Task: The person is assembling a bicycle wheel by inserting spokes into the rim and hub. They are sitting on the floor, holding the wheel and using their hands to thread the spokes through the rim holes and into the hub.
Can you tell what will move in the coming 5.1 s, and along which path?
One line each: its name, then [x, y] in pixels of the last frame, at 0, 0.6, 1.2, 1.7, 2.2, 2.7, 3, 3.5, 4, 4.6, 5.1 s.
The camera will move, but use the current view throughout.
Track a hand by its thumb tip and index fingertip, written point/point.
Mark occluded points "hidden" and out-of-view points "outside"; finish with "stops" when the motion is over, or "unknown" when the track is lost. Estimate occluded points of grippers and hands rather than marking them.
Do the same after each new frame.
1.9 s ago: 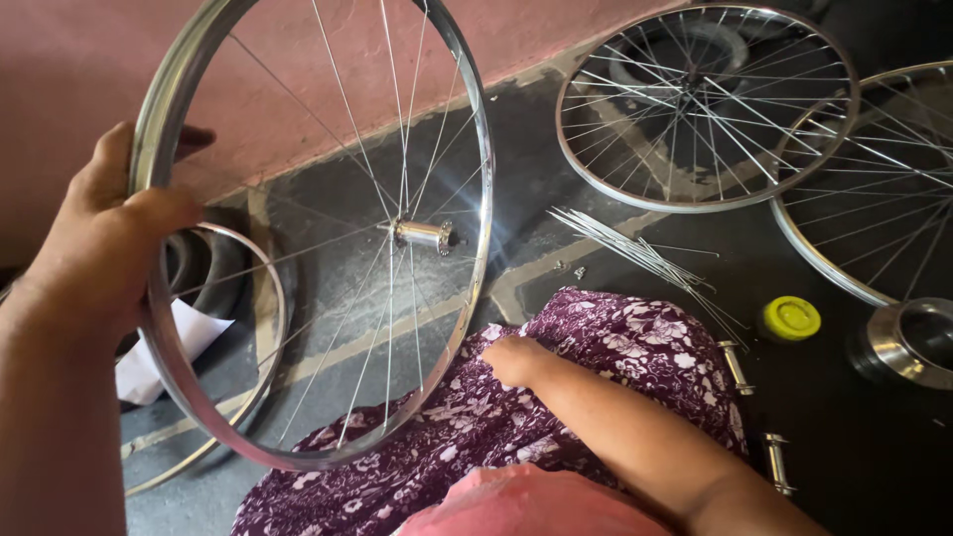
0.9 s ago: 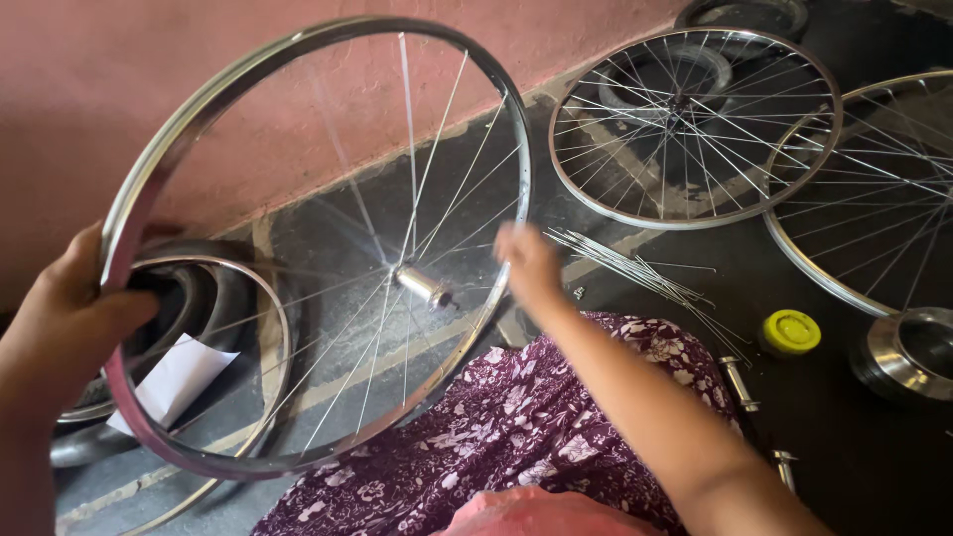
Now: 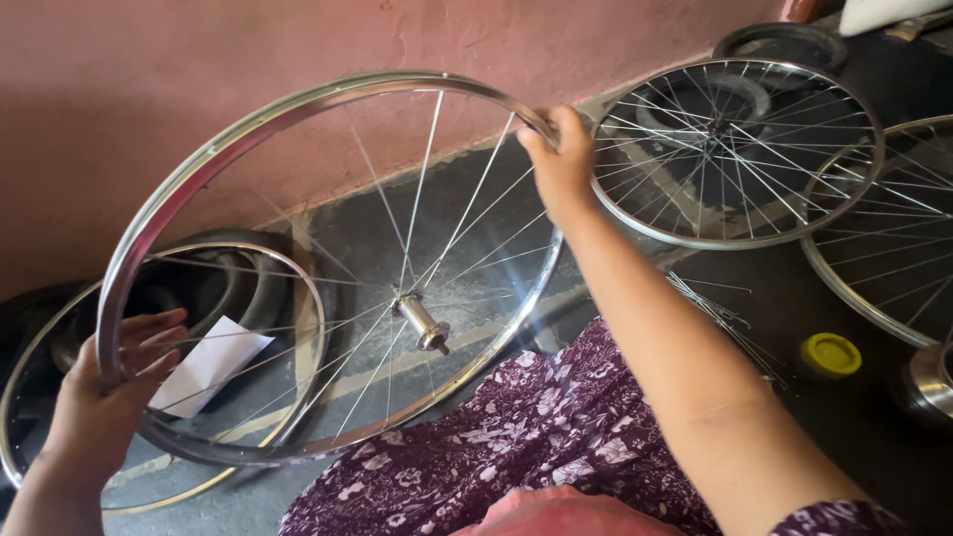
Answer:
partly laced bicycle wheel: [357, 275] [372, 262] [374, 263] [394, 257] [395, 262] [390, 272] [396, 266] [403, 261] [394, 266] [364, 276] [365, 274]
left hand: [169, 364]/[161, 320] [188, 356]/[189, 294] [194, 354]/[193, 298] [205, 344]/[212, 282] [214, 335]/[185, 257] [371, 111]/[363, 86] [415, 89]/[404, 68] [438, 86]/[418, 78] [414, 96]/[406, 82] [339, 104]/[337, 87] [275, 119]/[273, 99]
right hand: [525, 139]/[536, 124] [487, 108]/[505, 60] [496, 87]/[483, 61] [520, 55]/[520, 52] [522, 55]/[522, 59] [515, 70]/[515, 70] [538, 67]/[540, 75] [552, 63]/[552, 75] [543, 74]/[546, 74] [593, 138]/[593, 136] [545, 200]/[551, 180]

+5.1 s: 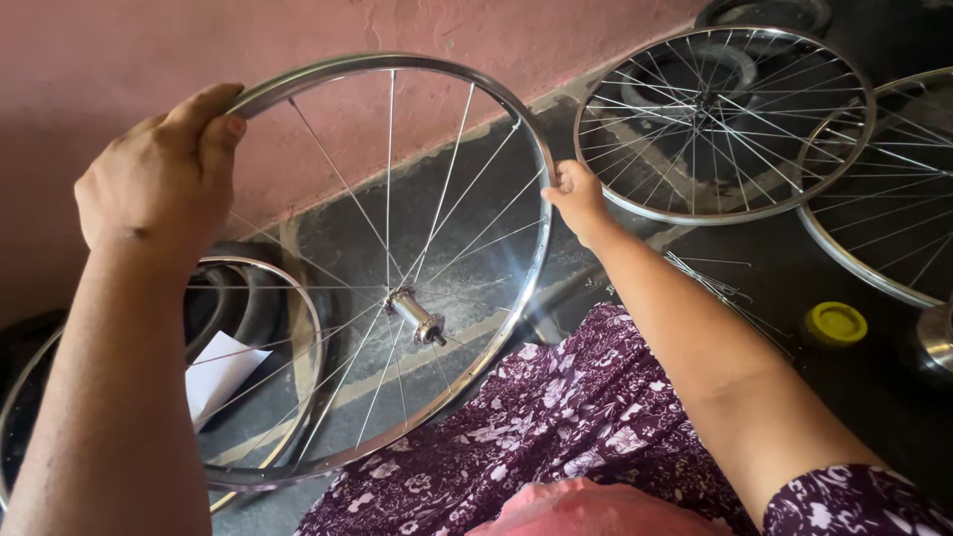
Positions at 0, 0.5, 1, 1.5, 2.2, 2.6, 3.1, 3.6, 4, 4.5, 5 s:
partly laced bicycle wheel: [350, 275] [354, 273] [357, 270] [368, 246] [378, 268] [383, 281] [380, 284] [360, 268] [353, 268] [366, 263] [398, 271]
thin metal spoke: hidden hidden hidden hidden hidden hidden hidden hidden hidden [643, 247] [544, 213]
left hand: [231, 115]/[229, 95] [227, 112]/[225, 92] [218, 113]/[217, 92] [285, 77]/[285, 76] [250, 106]/[228, 75] [259, 116]/[238, 62] [248, 122]/[236, 68] [260, 77]/[262, 51] [250, 80]/[245, 39] [279, 76]/[281, 31] [315, 79]/[306, 74]
right hand: [534, 183]/[539, 161] [551, 191]/[551, 168] [551, 244]/[555, 209] [535, 300]/[534, 265] [525, 300]/[524, 266] [543, 182]/[563, 161] [447, 205]/[463, 182] [653, 264]/[670, 248] [653, 287]/[663, 267] [641, 232]/[642, 227] [521, 225]/[521, 225]

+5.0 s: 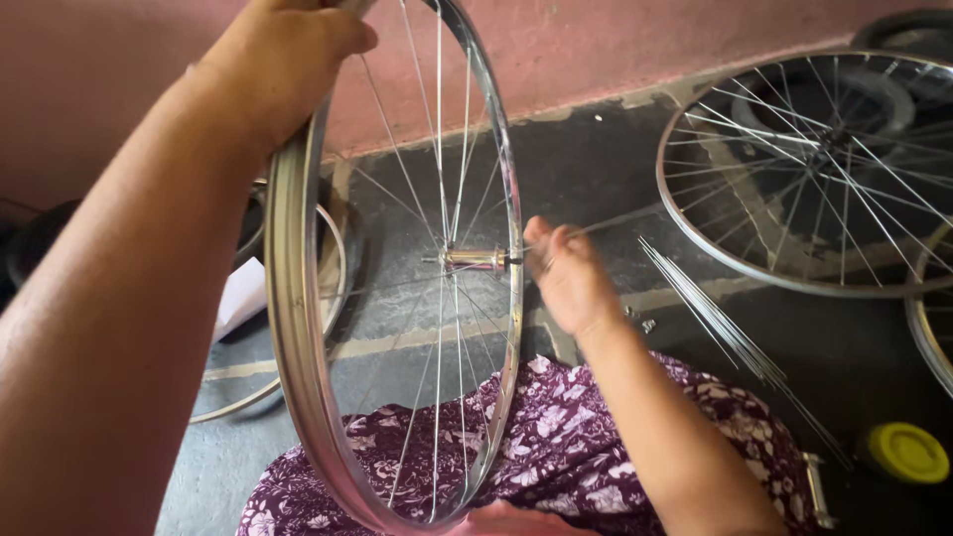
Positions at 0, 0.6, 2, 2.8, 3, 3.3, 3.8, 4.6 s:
partly laced bicycle wheel: [410, 256] [412, 264] [376, 266] [364, 266] stops
thin metal spoke: [588, 229] [534, 259] [376, 311] [372, 297] [373, 295] [374, 297] [372, 298] [480, 279]
left hand: [367, 37]/[363, 27] [385, 302]/[389, 286] [278, 340]/[285, 333] [306, 306]/[314, 297] [311, 304]/[318, 296] [311, 308]/[320, 300] [310, 307]/[318, 297] [369, 289]/[380, 280]
right hand: [560, 235]/[560, 235] [519, 261]/[521, 265] [499, 283]/[511, 245] [494, 289]/[506, 249] stops

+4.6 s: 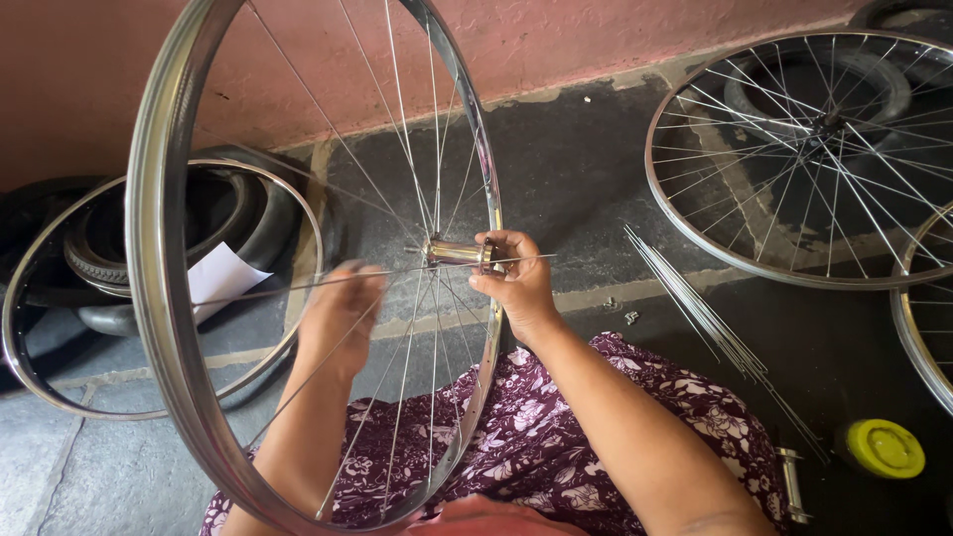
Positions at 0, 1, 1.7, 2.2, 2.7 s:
partly laced bicycle wheel: [337, 250] [397, 243] [372, 227] [357, 212] [340, 207]
thin metal spoke: [462, 265] [565, 225] hidden hidden hidden
left hand: [344, 274]/[356, 265] [356, 37]/[355, 61] [331, 58]/[331, 55] [285, 23]/[286, 11] [245, 43]/[214, 17]
right hand: [473, 280]/[486, 237] [606, 213]/[602, 204] [750, 241]/[759, 240] [711, 316]/[718, 310] [716, 319]/[719, 307]

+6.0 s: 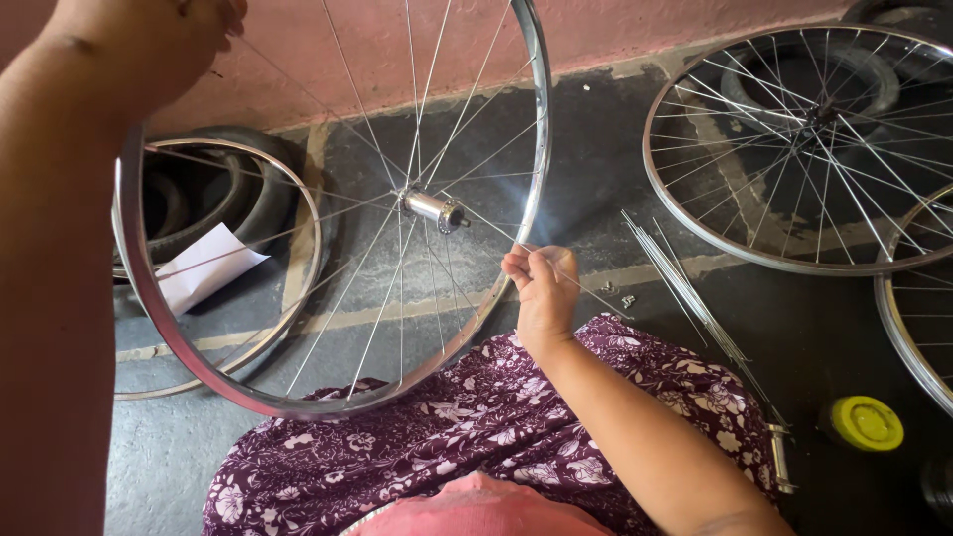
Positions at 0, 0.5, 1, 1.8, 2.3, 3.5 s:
partly laced bicycle wheel: [350, 186] [359, 206] [412, 225] [402, 231] stops
thin metal spoke: [536, 255] [517, 248] [508, 248] [518, 235] [382, 228] [415, 143]
left hand: outside/[232, 21] [241, 73]/[213, 35] [280, 299]/[239, 254] [419, 225]/[424, 221] [299, 220]/[306, 217] [363, 95]/[374, 63]
right hand: [535, 254]/[538, 251] [531, 252]/[535, 254] [519, 249]/[521, 247] [503, 256]/[522, 231] [499, 256]/[519, 221] [483, 268]/[489, 233]

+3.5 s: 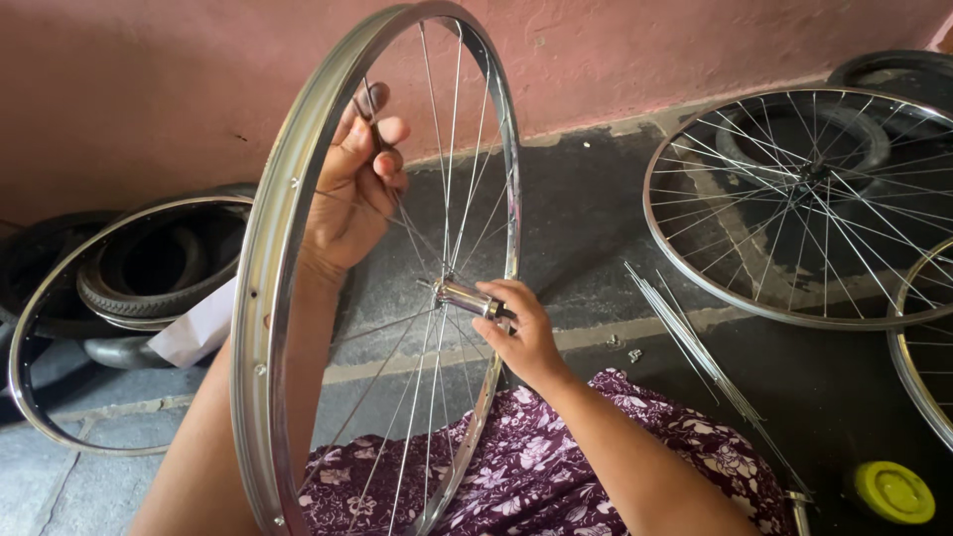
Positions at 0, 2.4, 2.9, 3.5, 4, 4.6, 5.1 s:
partly laced bicycle wheel: [390, 286] hidden hidden [423, 239] [350, 293] [332, 338] [327, 325]
thin metal spoke: [399, 201] [486, 218] [490, 187] [481, 193] [361, 220] [340, 244] [335, 237]
right hand: [475, 322]/[482, 287] [480, 330]/[463, 322] [487, 267]/[458, 239] [466, 280]/[457, 257] [396, 291]/[401, 277] [373, 304]/[381, 290] [374, 306]/[382, 291]

